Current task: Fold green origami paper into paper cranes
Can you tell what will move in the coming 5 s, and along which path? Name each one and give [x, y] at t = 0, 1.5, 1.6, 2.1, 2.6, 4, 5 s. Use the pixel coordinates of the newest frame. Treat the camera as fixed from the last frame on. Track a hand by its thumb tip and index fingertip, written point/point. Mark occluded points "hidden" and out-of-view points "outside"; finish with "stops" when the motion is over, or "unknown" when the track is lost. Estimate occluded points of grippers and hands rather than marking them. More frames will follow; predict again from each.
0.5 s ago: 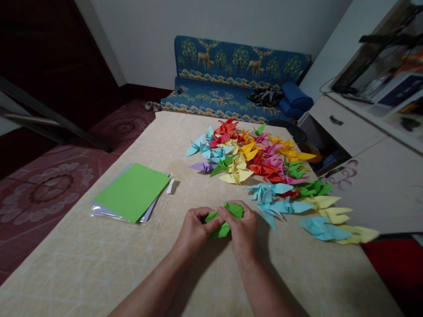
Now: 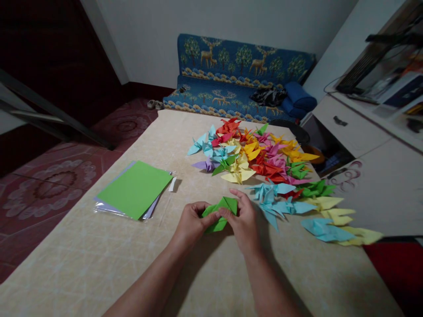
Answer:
green origami crane: [220, 213] [216, 214] [217, 216] [222, 211] [212, 201] [220, 204] [227, 210]
left hand: [225, 213]/[216, 219] [214, 204]/[211, 202] [214, 205]/[211, 202] [217, 207]/[219, 200] [208, 198]/[207, 191] [214, 201]/[214, 194] [220, 208]/[222, 197]
right hand: [223, 205]/[231, 192] [224, 204]/[225, 204] [222, 205]/[225, 210] [234, 201]/[235, 213] [234, 202]/[231, 196] [228, 204]/[234, 199] [230, 211]/[226, 203]

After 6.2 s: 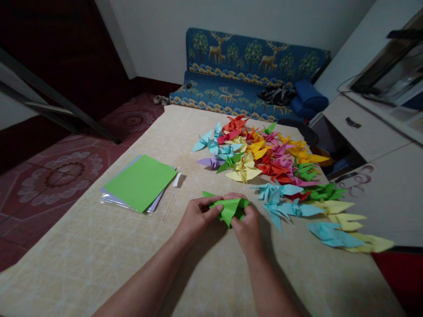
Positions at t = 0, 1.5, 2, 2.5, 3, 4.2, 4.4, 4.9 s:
green origami crane: [228, 209] [227, 213] [230, 224] [230, 223] [230, 225] [229, 228] [229, 229] [224, 203]
left hand: [227, 206]/[225, 199] [224, 213]/[230, 213] [226, 221]/[221, 232] [229, 210]/[220, 229] [229, 210]/[224, 230] [229, 211]/[216, 228] [230, 213]/[217, 230] [220, 200]/[216, 218]
right hand: [227, 210]/[226, 200] [230, 206]/[228, 203] [231, 208]/[230, 206] [232, 207]/[235, 212] [235, 205]/[236, 212] [231, 205]/[232, 202] [229, 206]/[234, 211] [240, 204]/[240, 196]

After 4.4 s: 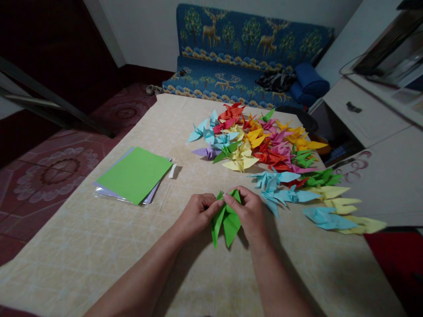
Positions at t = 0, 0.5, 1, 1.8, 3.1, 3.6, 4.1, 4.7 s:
green origami crane: [225, 217] [220, 192] [222, 185] [224, 185] [221, 191] [210, 184] stops
left hand: [226, 202]/[213, 219] [216, 190]/[213, 207] [218, 190]/[222, 197] [222, 195]/[224, 185] [221, 192]/[224, 190] [204, 184]/[213, 179] [214, 188]/[217, 183] [213, 186]/[219, 188]
right hand: [226, 195]/[230, 200] [236, 192]/[236, 184] [222, 194]/[220, 192] [226, 194]/[221, 194] [219, 205]/[216, 206] [220, 196]/[219, 199] [220, 197]/[223, 203] [218, 199]/[218, 200]

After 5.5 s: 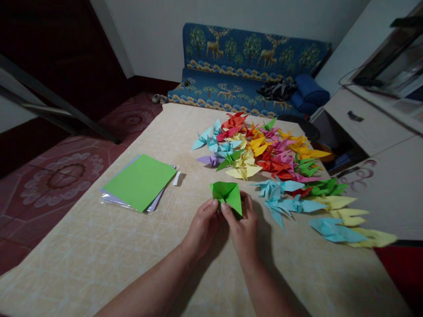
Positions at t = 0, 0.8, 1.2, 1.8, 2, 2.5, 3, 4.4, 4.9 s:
green origami crane: [227, 196] [220, 203] [215, 201] [214, 204] [212, 202] [214, 204] [219, 208] [216, 211] [221, 218]
left hand: [221, 199]/[229, 199] [224, 201]/[225, 192] [221, 199]/[223, 198] [222, 200]/[224, 196] [221, 198]/[223, 196] [220, 200]/[224, 195] [223, 210]/[226, 197] [223, 198]/[229, 204] [227, 203]/[228, 216]
right hand: [226, 203]/[227, 198] [220, 212]/[216, 195] [231, 206]/[230, 200] [228, 208]/[225, 209] [226, 210]/[220, 208] [228, 206]/[224, 205] [227, 206]/[226, 204] [224, 208]/[223, 207] [228, 203]/[225, 201]

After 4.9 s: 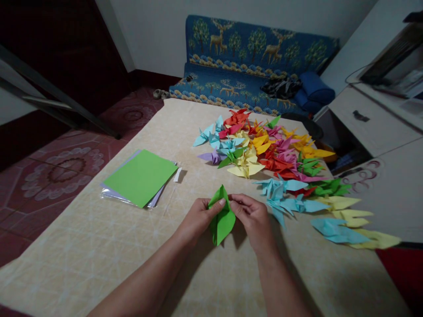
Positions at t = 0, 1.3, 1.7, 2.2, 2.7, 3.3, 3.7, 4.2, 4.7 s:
green origami crane: [222, 216] [220, 221] [219, 223] [221, 227] [222, 228] [212, 198] [212, 196] [219, 203] [215, 196]
left hand: [229, 201]/[229, 214] [230, 215]/[235, 224] [232, 217]/[233, 228] [233, 223]/[233, 236] [238, 224]/[235, 238] [218, 192]/[222, 191] [221, 195]/[224, 194] [223, 196]/[227, 195] [224, 197]/[225, 196]
right hand: [230, 201]/[226, 199] [228, 205]/[225, 208] [227, 204]/[227, 207] [233, 201]/[232, 203] [231, 202]/[232, 206] [221, 203]/[225, 208] [220, 205]/[223, 209] [227, 200]/[229, 209] [223, 207]/[227, 196]

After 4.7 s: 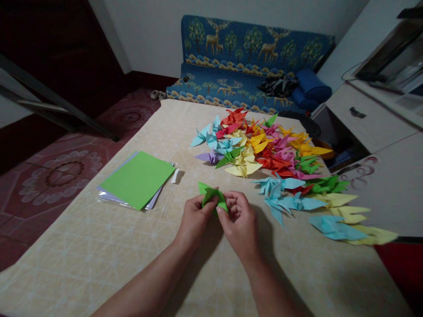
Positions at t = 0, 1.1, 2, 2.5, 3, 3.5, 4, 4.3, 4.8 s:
green origami crane: [213, 196] [208, 197] [218, 200] [221, 206] [216, 208] stops
left hand: [221, 197]/[222, 196] [217, 196]/[216, 193] [220, 199]/[225, 201] [226, 205]/[228, 207] [226, 204]/[224, 208] [226, 203]/[222, 202] [224, 205]/[220, 205] stops
right hand: [221, 207]/[225, 196] [221, 209]/[222, 207] [227, 201]/[231, 202] [228, 202]/[231, 203] [224, 204]/[227, 202] [221, 206]/[224, 201] [225, 207]/[222, 205] [223, 205]/[223, 206] [224, 203]/[226, 203]

